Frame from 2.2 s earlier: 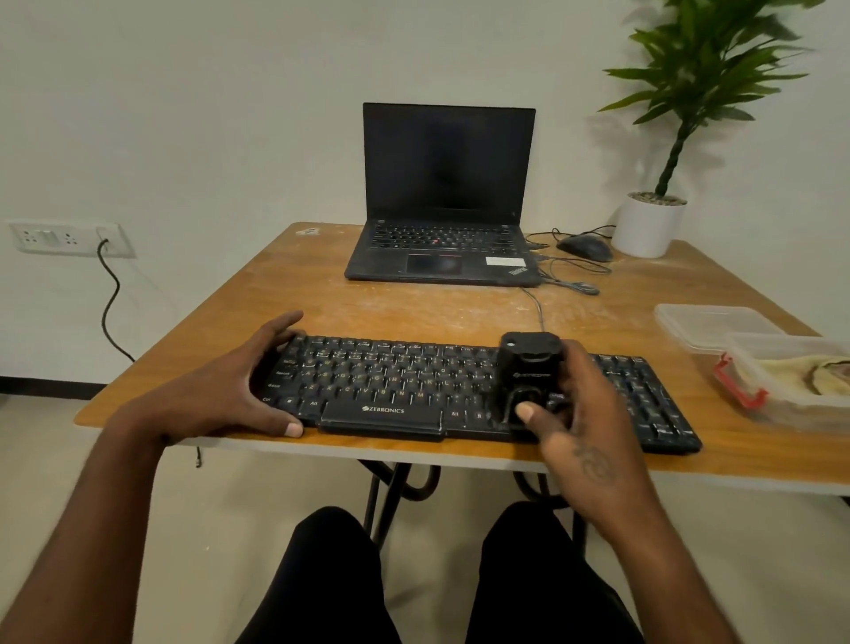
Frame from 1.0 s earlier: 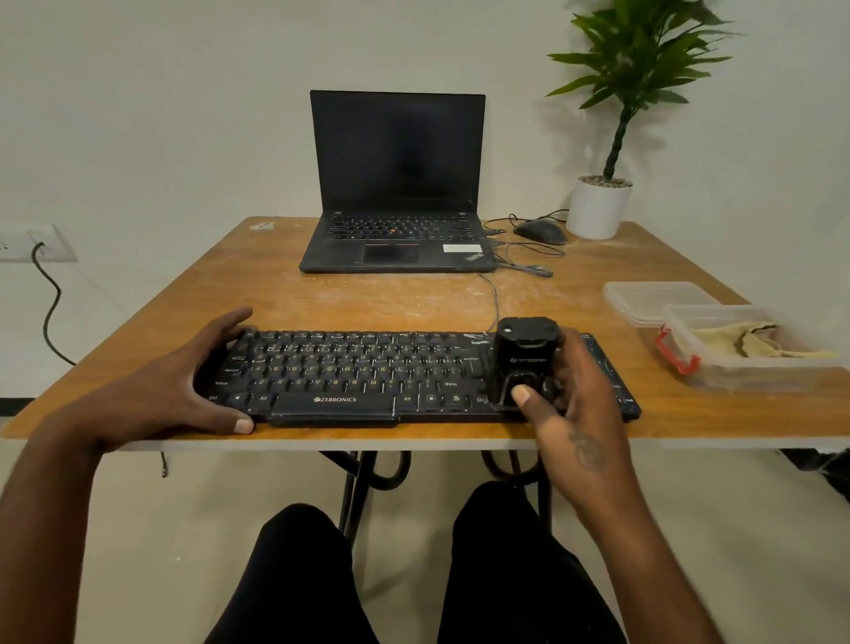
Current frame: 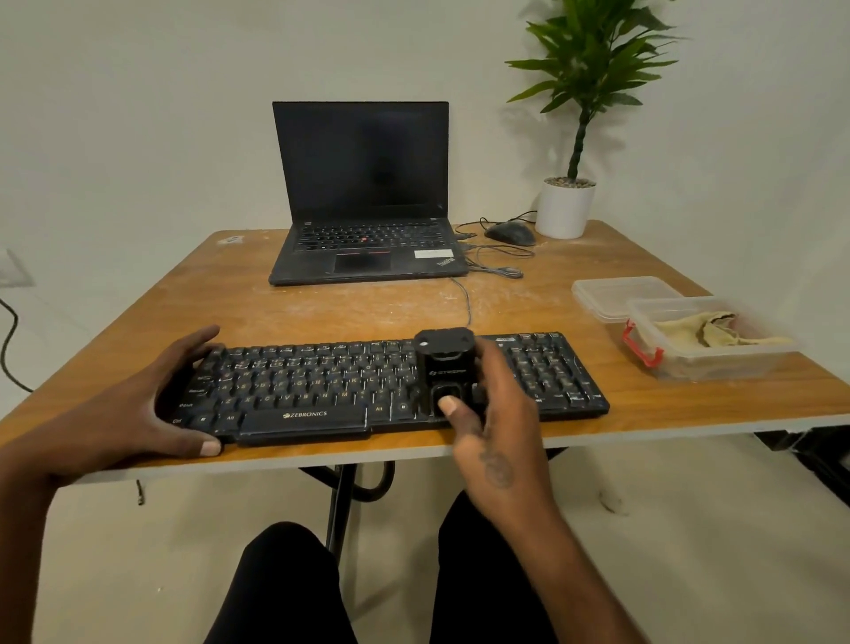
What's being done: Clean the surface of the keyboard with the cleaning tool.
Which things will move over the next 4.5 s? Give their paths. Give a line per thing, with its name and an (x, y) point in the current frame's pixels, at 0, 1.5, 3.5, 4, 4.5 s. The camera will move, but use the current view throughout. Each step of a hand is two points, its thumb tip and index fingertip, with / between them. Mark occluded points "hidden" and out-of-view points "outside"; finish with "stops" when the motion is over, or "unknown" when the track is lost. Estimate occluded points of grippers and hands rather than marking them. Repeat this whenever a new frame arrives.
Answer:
black keyboard cleaning brush: (448, 372) (518, 362) (625, 351) (561, 357) (479, 366)
right hand: (448, 400)/(444, 338) (515, 393)/(511, 330) (617, 380)/(625, 319) (559, 390)/(560, 325) (486, 400)/(477, 337)

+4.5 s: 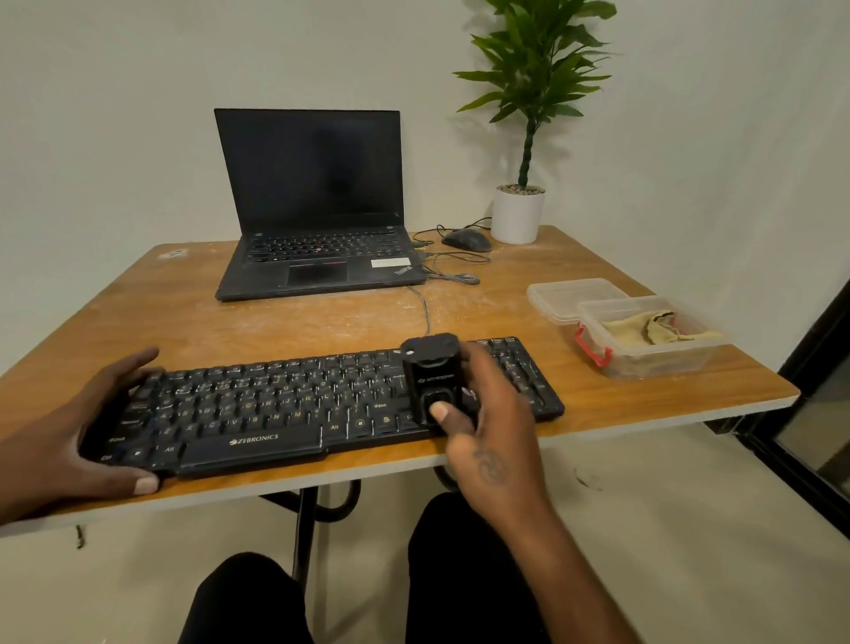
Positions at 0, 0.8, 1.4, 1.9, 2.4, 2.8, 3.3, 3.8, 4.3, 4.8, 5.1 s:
black keyboard cleaning brush: (434, 377) (502, 359) (485, 363) (429, 381) (486, 366) (549, 354) (510, 362) (492, 368) (538, 359) (560, 349) (485, 355)
left hand: (147, 489)/(158, 359) (126, 505)/(157, 348) (135, 498)/(159, 356) (124, 511)/(162, 354) (133, 502)/(159, 349) (131, 504)/(158, 351) (127, 507)/(158, 350) (127, 508)/(159, 350) (131, 501)/(161, 352) (136, 495)/(158, 355) (137, 497)/(159, 359)
right hand: (443, 411)/(430, 347) (499, 391)/(495, 329) (485, 391)/(482, 329) (438, 413)/(425, 345) (486, 399)/(482, 336) (544, 382)/(550, 315) (505, 393)/(504, 332) (492, 400)/(486, 342) (528, 388)/(535, 326) (550, 376)/(560, 319) (487, 382)/(484, 323)

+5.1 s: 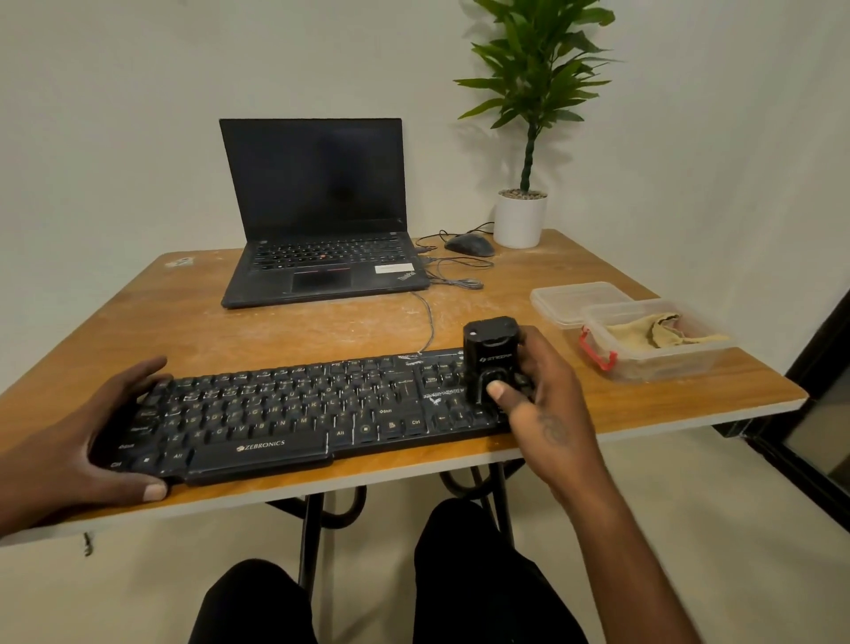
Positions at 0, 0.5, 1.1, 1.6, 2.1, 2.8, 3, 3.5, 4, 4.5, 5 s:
black keyboard cleaning brush: (490, 360) (500, 358) (494, 360) (524, 354) (549, 347) (543, 346) (494, 353) (546, 336) (548, 331) (524, 343) (550, 343)
right hand: (493, 387)/(489, 329) (501, 387)/(497, 329) (504, 390)/(493, 331) (526, 382)/(526, 323) (543, 375)/(552, 318) (534, 372)/(546, 317) (490, 376)/(498, 321) (535, 356)/(546, 315) (532, 353)/(549, 315) (514, 361)/(523, 317) (542, 371)/(550, 322)

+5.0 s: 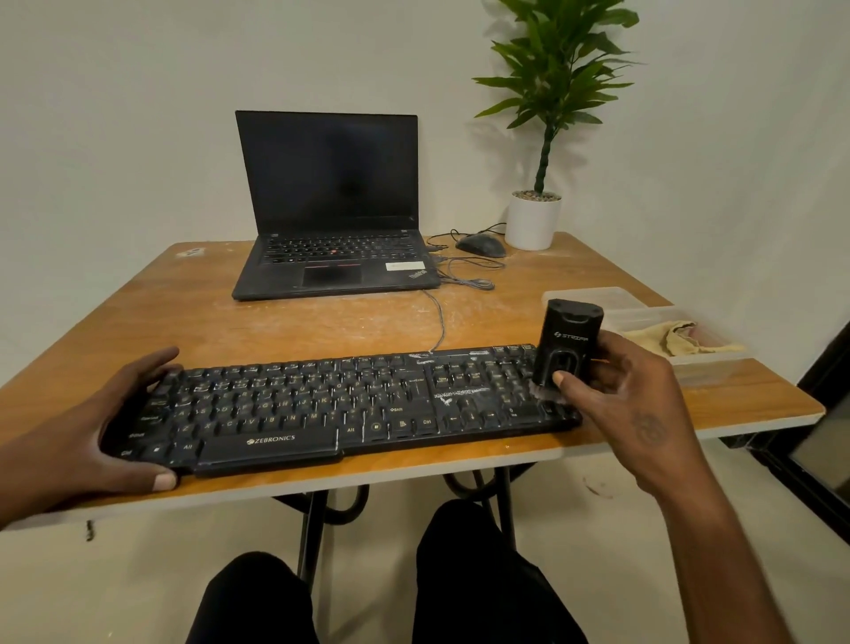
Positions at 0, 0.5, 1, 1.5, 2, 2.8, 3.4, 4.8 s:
black keyboard cleaning brush: (566, 348) (540, 351) (493, 356) (494, 353) (481, 359) (412, 367) (372, 372) (496, 356)
right hand: (557, 376)/(566, 326) (531, 375)/(537, 331) (492, 383)/(513, 314) (495, 388)/(509, 315) (488, 398)/(493, 318) (422, 406)/(422, 325) (392, 417)/(373, 333) (502, 393)/(500, 315)

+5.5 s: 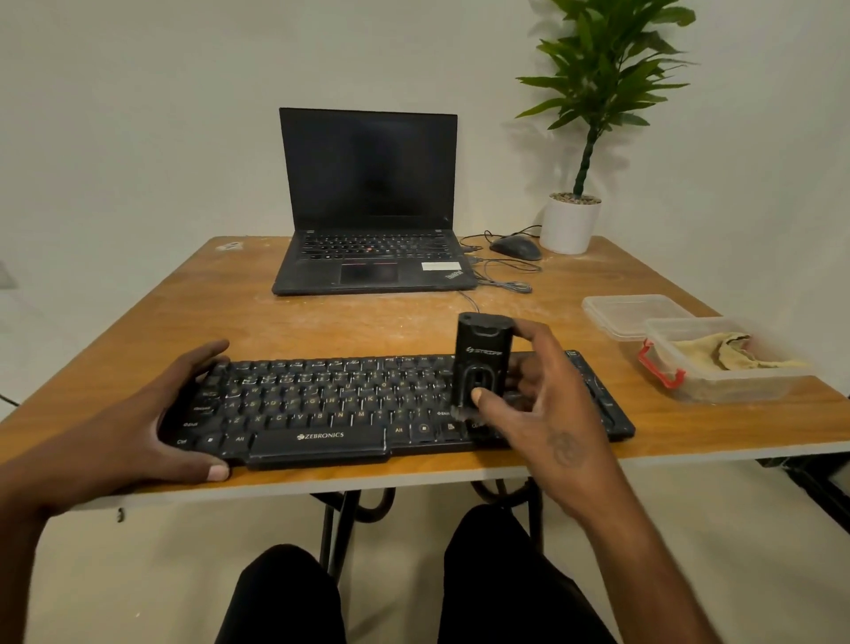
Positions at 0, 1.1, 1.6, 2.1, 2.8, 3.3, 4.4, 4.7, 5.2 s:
black keyboard cleaning brush: (481, 365) (395, 367) (349, 370) (331, 371) (392, 369) (461, 358) (342, 371) (388, 367) (335, 369)
left hand: (206, 491)/(227, 342) (219, 484)/(227, 340) (223, 481)/(228, 340) (215, 468)/(231, 327) (214, 473)/(231, 327) (212, 476)/(233, 329) (213, 474)/(232, 332) (217, 471)/(231, 331) (220, 472)/(230, 334)
right hand: (476, 391)/(497, 321) (394, 398)/(399, 333) (347, 396)/(354, 335) (335, 399)/(336, 337) (396, 400)/(400, 336) (458, 388)/(468, 322) (345, 399)/(349, 336) (385, 397)/(388, 335) (336, 396)/(337, 332)

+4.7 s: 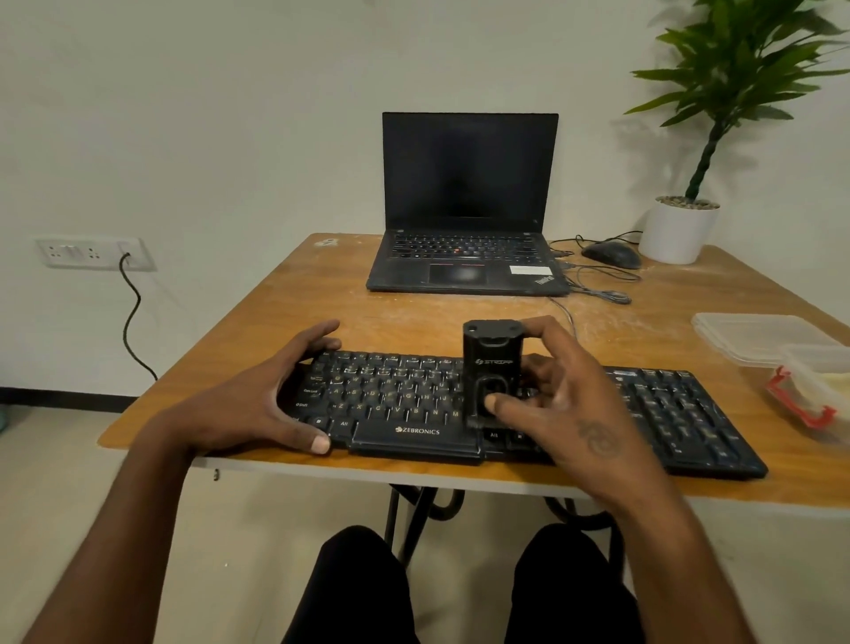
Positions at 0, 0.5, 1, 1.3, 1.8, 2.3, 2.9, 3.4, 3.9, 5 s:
black keyboard cleaning brush: (493, 370) (441, 368) (360, 368) (469, 369) (346, 370) (473, 366) (398, 366) (316, 367) (305, 365) (391, 364)
left hand: (325, 451)/(340, 323) (325, 452)/(338, 325) (325, 448)/(341, 324) (322, 448)/(338, 324) (328, 447)/(341, 331) (304, 450)/(333, 323) stops
right hand: (488, 400)/(495, 339) (440, 395)/(446, 332) (359, 389)/(361, 331) (465, 398)/(471, 337) (346, 392)/(348, 330) (466, 392)/(477, 332) (395, 391)/(399, 336) (316, 387)/(318, 329) (303, 383)/(303, 325) (390, 388)/(393, 330)

